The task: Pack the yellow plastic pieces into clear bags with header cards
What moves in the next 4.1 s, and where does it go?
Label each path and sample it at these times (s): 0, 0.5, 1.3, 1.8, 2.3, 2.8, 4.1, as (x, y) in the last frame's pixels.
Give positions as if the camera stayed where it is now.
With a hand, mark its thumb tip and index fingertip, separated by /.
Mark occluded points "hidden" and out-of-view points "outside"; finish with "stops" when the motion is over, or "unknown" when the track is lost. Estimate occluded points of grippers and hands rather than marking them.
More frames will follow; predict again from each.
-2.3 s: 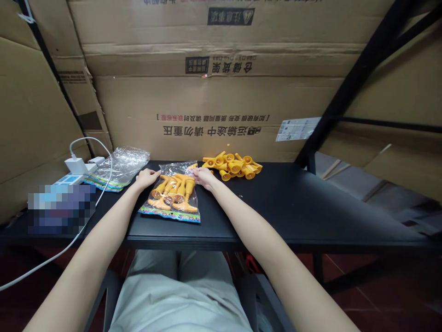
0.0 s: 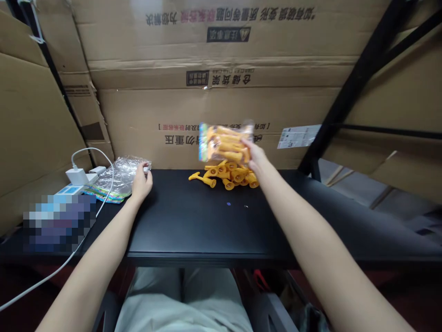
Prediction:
clear header-card bag of yellow pieces: (225, 144) (298, 178) (286, 176) (285, 175) (286, 177) stops
left hand: (150, 172)/(148, 163) (154, 176)/(153, 165) (155, 178)/(154, 166) (155, 179)/(155, 167) (151, 180)/(155, 176) (150, 186)/(146, 182) (135, 182)/(139, 172)
right hand: (238, 137)/(234, 139) (283, 163)/(297, 165) (274, 176)/(288, 174) (269, 175)/(279, 174) unknown

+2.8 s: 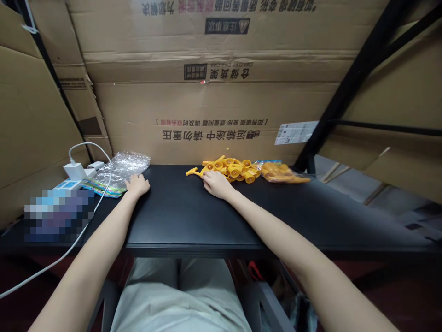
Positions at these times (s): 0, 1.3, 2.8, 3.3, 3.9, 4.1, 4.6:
clear bag with header card: (119, 172) (122, 170) (159, 174) (155, 178) (155, 175) (160, 175) (163, 178)
yellow plastic piece: (199, 174) (200, 174) (197, 164) (187, 184) (186, 182) (183, 181) (176, 185)
left hand: (148, 181)/(144, 177) (132, 176)/(137, 167) (149, 183)/(152, 185) (150, 177)/(149, 174) (170, 184)/(169, 186) (175, 187)/(176, 188) (139, 176)/(138, 171)
right hand: (207, 180)/(202, 179) (207, 181)/(200, 176) (203, 171)/(202, 165) (198, 189)/(193, 179) (196, 186)/(194, 181) (188, 187)/(187, 181) (185, 191)/(185, 184)

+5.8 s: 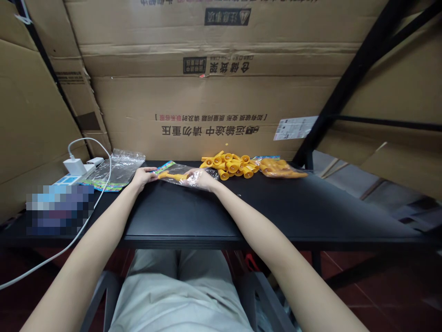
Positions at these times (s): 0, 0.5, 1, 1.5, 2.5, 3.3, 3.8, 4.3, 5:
clear bag with header card: (183, 176) (182, 178) (178, 176) (180, 176) (173, 178) stops
yellow plastic piece: (173, 176) (170, 180) (177, 173) (172, 176) (167, 182) (159, 182) stops
yellow plastic piece: hidden hidden hidden hidden hidden hidden (208, 160) (200, 164) (184, 172)
left hand: (159, 176)/(158, 169) (156, 177)/(157, 172) (157, 179)/(156, 173) (159, 179)/(159, 173) (168, 175)/(170, 171) (157, 174)/(157, 171) unknown
right hand: (183, 183)/(184, 178) (181, 185)/(180, 180) (184, 179)/(187, 175) (181, 183)/(182, 177) (190, 179)/(184, 180) (207, 169)/(203, 161) (211, 166)/(211, 162) unknown

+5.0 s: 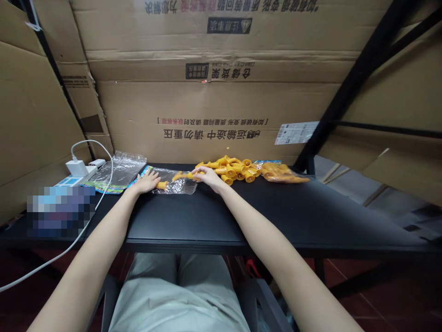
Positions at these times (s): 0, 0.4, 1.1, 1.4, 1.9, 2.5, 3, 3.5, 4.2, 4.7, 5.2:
yellow plastic piece: (186, 175) (176, 182) (173, 176) (175, 177) (164, 176) (164, 176) (164, 176) (164, 176) (164, 176) hidden hidden
yellow plastic piece: hidden (216, 173) (216, 173) (216, 173) (211, 178) (207, 178) (195, 182) (188, 179) (179, 179) (170, 177) (171, 176)
left hand: (160, 177)/(160, 173) (167, 179)/(168, 174) (162, 168)/(167, 170) (166, 179)/(170, 174) (152, 176)/(155, 175) (159, 175)/(159, 171) (159, 175)/(159, 171) (165, 177)/(166, 175) (166, 177)/(159, 171) unknown
right hand: (194, 176)/(193, 173) (183, 186)/(180, 180) (182, 183)/(183, 175) (186, 182)/(183, 177) (217, 175)/(211, 173) (206, 172)/(206, 174) (202, 186)/(198, 179) (195, 182)/(191, 181) (192, 184)/(185, 180) (189, 183)/(182, 181) (190, 183)/(180, 178)

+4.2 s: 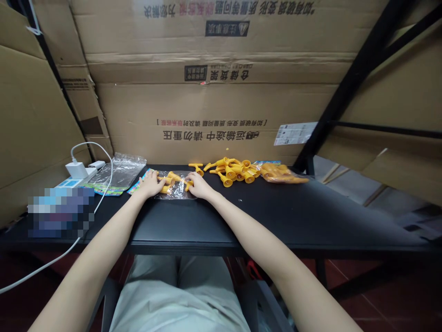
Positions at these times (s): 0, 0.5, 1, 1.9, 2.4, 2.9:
yellow plastic piece: (179, 180) (170, 178) (170, 177) (162, 176) (164, 177) hidden
yellow plastic piece: (198, 169) (198, 169) (198, 169) (197, 176) (197, 176) (183, 179)
right hand: (191, 185)/(185, 181) (188, 185)/(181, 182) (190, 184)/(180, 179) (203, 181)/(193, 176) (198, 179)/(195, 175) (186, 184)/(182, 179)

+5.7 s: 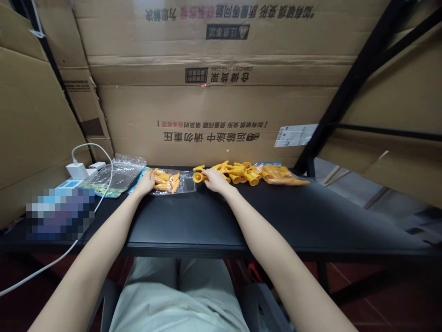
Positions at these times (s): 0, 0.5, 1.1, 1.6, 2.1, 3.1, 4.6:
clear bag with header card: hidden (172, 182) (174, 185) (174, 184) (172, 185) (169, 187) (172, 197)
yellow plastic piece: (203, 177) (189, 180) (179, 185) (176, 184) (174, 185) hidden hidden
right hand: (205, 179)/(200, 177) (193, 184)/(190, 180) (185, 183)/(182, 180) (185, 184)/(188, 182) (183, 183)/(185, 183) (197, 177)/(197, 177) (191, 180)/(192, 181)

